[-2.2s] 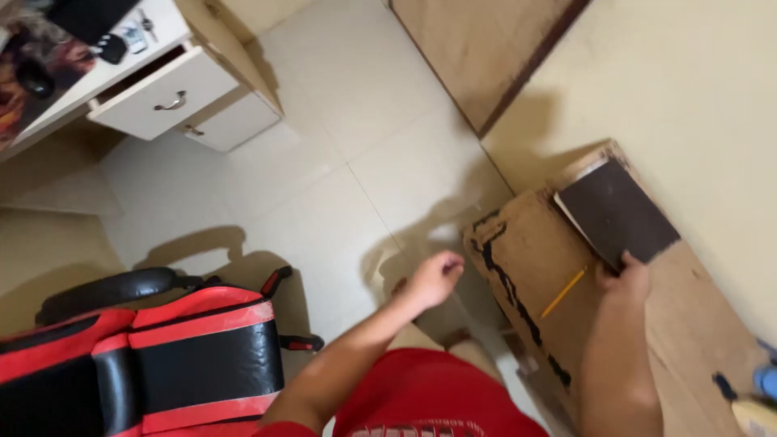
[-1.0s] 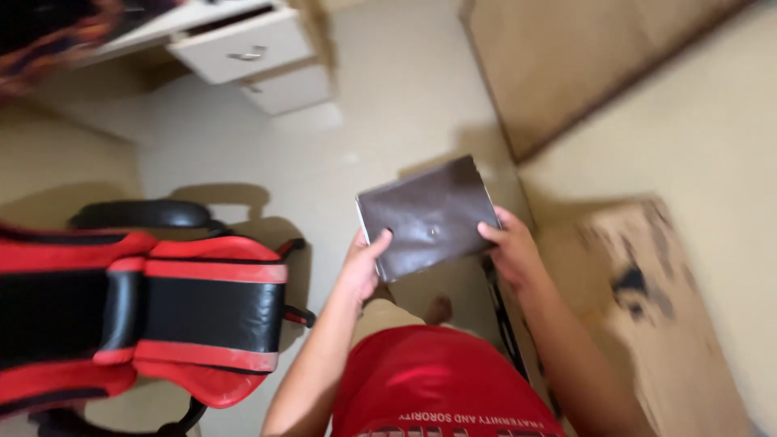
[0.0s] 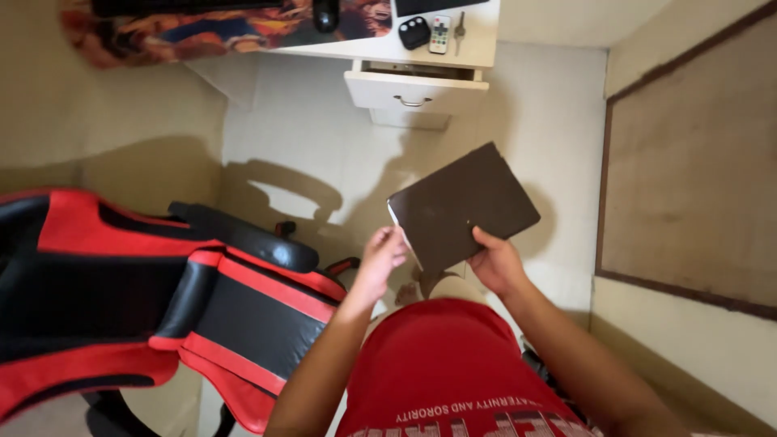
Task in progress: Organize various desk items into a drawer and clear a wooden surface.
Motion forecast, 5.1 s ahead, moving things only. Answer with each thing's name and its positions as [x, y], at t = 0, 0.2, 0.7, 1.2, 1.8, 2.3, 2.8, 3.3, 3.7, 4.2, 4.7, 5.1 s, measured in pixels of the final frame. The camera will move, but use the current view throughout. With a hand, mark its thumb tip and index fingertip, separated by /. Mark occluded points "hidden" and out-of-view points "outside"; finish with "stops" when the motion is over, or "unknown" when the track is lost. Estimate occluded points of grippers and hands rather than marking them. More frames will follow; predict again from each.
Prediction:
dark brown notebook: [464, 208] [484, 171] [502, 147] [503, 157] [494, 141] [441, 109] [408, 100] [401, 120] [397, 121] [405, 88] stops
white-fronted wooden drawer: [416, 89] [416, 89] [416, 89] [417, 90] [411, 111] [412, 101] [402, 109] stops
left hand: [399, 231]/[403, 232] [388, 197]/[389, 197] [403, 92]/[405, 73] [398, 88]/[403, 85] [390, 133]/[397, 127] [376, 129]/[378, 111] [334, 134]/[331, 121] [336, 108]/[337, 98] [346, 111]/[348, 102] [368, 105]/[371, 95] [475, 195]/[484, 185] [553, 353]/[564, 347]
right hand: [477, 226]/[467, 214] [497, 189]/[487, 179] [505, 165]/[501, 156] [505, 174]/[497, 169] [499, 156]/[490, 151] [449, 124]/[440, 122] [407, 103]/[407, 105] [403, 115]/[400, 117] [399, 120]/[392, 118] [410, 100]/[404, 102] [512, 224]/[504, 225] [557, 386]/[551, 384]

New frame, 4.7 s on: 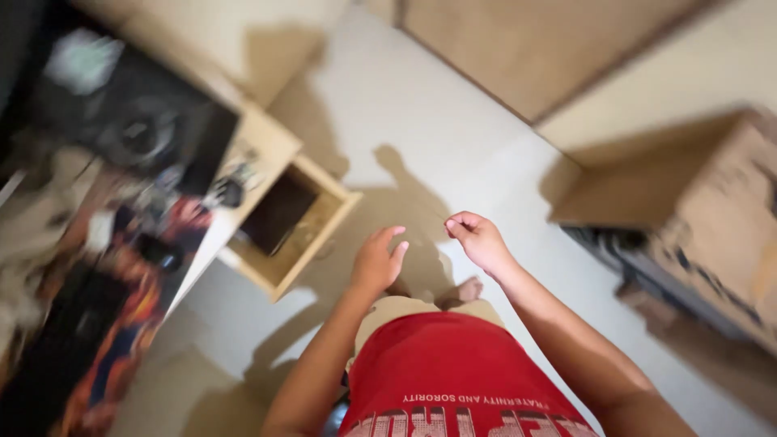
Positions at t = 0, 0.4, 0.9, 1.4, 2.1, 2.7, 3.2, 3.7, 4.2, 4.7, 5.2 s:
teal neckband headphones: hidden outside outside outside outside outside [527, 185] [328, 226] [287, 222] [283, 214] [274, 195]
left hand: [404, 244]/[401, 229] [578, 268]/[580, 253] [713, 314]/[718, 306] outside outside [734, 227]/[716, 211] [514, 212]/[507, 208] [335, 245]/[335, 244] [294, 236]/[283, 239] [288, 219]/[280, 220] [299, 209]/[293, 211]
right hand: [449, 223]/[445, 229] [609, 278]/[604, 279] [735, 331]/[729, 331] outside outside outside [553, 217]/[549, 209] [446, 218]/[443, 212] [398, 184]/[393, 179] [381, 186]/[378, 181] [367, 193]/[367, 190]

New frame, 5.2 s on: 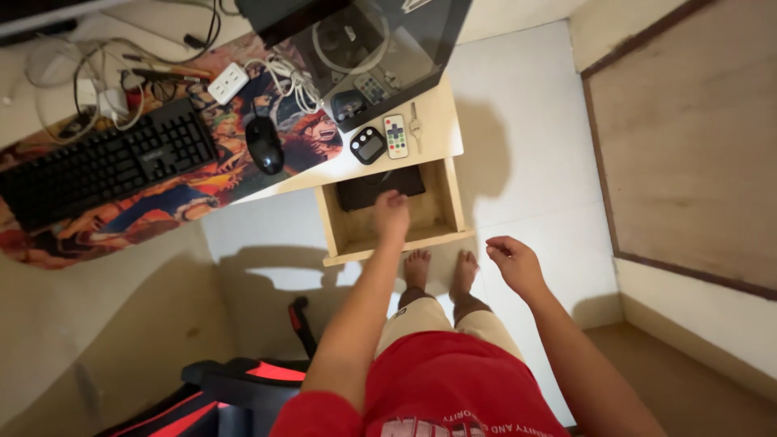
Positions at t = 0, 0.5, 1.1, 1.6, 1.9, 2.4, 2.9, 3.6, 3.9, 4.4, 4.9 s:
yellow pencil: outside outside outside outside outside outside [683, 342] [450, 213] [431, 179] hidden hidden
left hand: [404, 198]/[396, 194] [496, 266]/[492, 256] outside outside outside outside [668, 368]/[667, 352] [456, 218]/[454, 219] [436, 180]/[432, 179] [426, 165]/[422, 164] [438, 178]/[430, 178]
right hand: [489, 250]/[488, 243] [535, 284]/[533, 276] outside outside outside outside [695, 400]/[697, 394] [521, 269]/[523, 261] [522, 245]/[521, 240] [532, 224]/[532, 219] [522, 215]/[521, 210]

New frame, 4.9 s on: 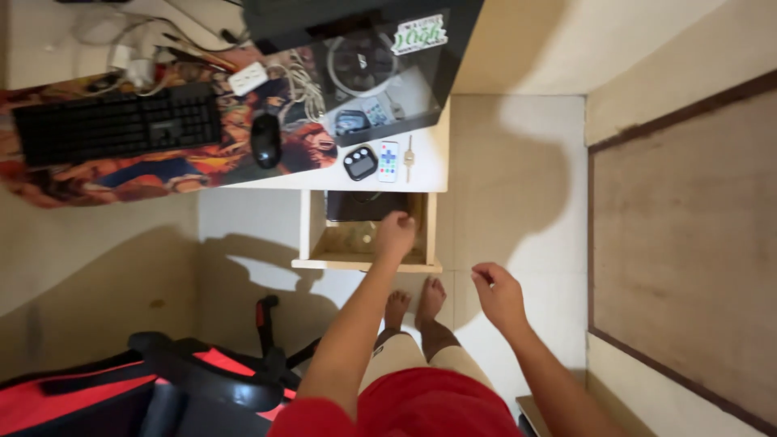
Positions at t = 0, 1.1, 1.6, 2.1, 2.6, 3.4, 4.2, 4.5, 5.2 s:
silver key: [409, 158] [406, 157] [407, 173] hidden hidden hidden hidden hidden hidden
small white remote with colored buttons: [387, 161] [387, 161] [387, 161] [387, 161] [387, 161] [380, 161] [395, 221] [386, 215] [387, 202]
left hand: [410, 220]/[405, 217] [292, 243]/[299, 233] [307, 244]/[314, 237] [316, 243]/[323, 237] [308, 248]/[314, 240] [304, 228]/[311, 222] [287, 220]/[296, 219] [293, 226]/[302, 224] [293, 218]/[302, 216]
right hand: [474, 273]/[475, 269] [386, 159]/[398, 165] [396, 183]/[402, 187] [400, 230]/[401, 234] [401, 229]/[400, 235] [370, 179]/[388, 173] [380, 234]/[398, 231] [377, 230]/[393, 226] [379, 206]/[394, 207]

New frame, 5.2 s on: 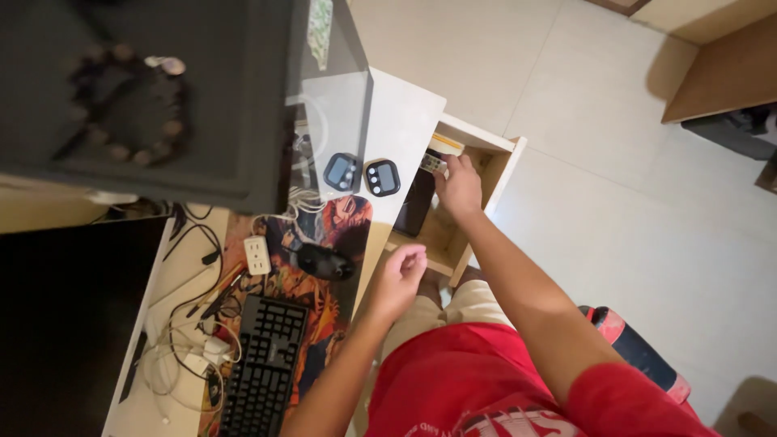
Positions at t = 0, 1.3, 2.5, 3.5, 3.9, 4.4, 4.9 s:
black digital timer: [382, 177] [435, 169] [455, 171] [456, 180] stops
black pens: [226, 293] [226, 293] [226, 293] [226, 293] [226, 293] [220, 289] [296, 247]
left hand: [424, 260]/[423, 251] [412, 266]/[410, 257] [409, 250]/[407, 241] [339, 321]/[336, 314] [282, 380]/[283, 371] [253, 407]/[257, 397] [280, 370]/[280, 361]
right hand: [436, 173]/[444, 158] [438, 191]/[447, 158] [452, 178]/[462, 168] [334, 306]/[339, 295] [257, 326]/[263, 323] [228, 294]/[221, 289] [252, 304]/[250, 295]

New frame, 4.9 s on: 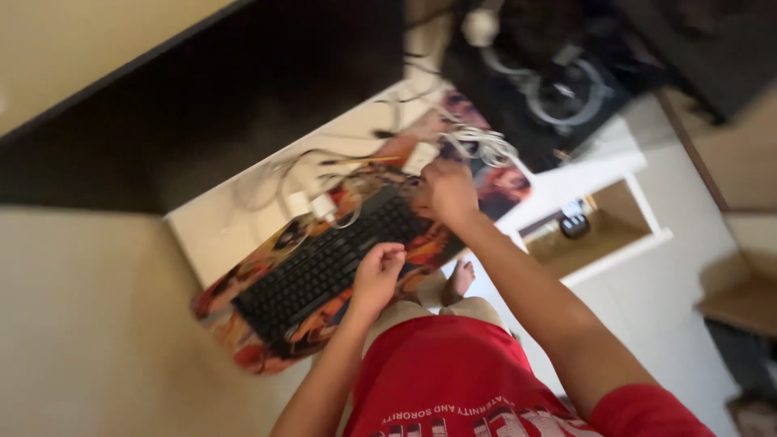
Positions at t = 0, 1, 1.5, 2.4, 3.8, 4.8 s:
black pens: [447, 178] [593, 206] [595, 196] hidden hidden [628, 194]
orange pen with dark tip: [367, 160] [367, 160] [367, 160] [367, 160] [445, 194] [603, 196]
left hand: [402, 255]/[402, 250] [560, 257]/[555, 253] [545, 258]/[541, 252] [428, 226]/[424, 217] [449, 237]/[449, 229] [618, 249]/[613, 241]
right hand: [423, 189]/[428, 181] [598, 230]/[594, 230] [594, 207]/[595, 205] [457, 208]/[463, 207] [471, 210]/[476, 208] [637, 225]/[636, 223]

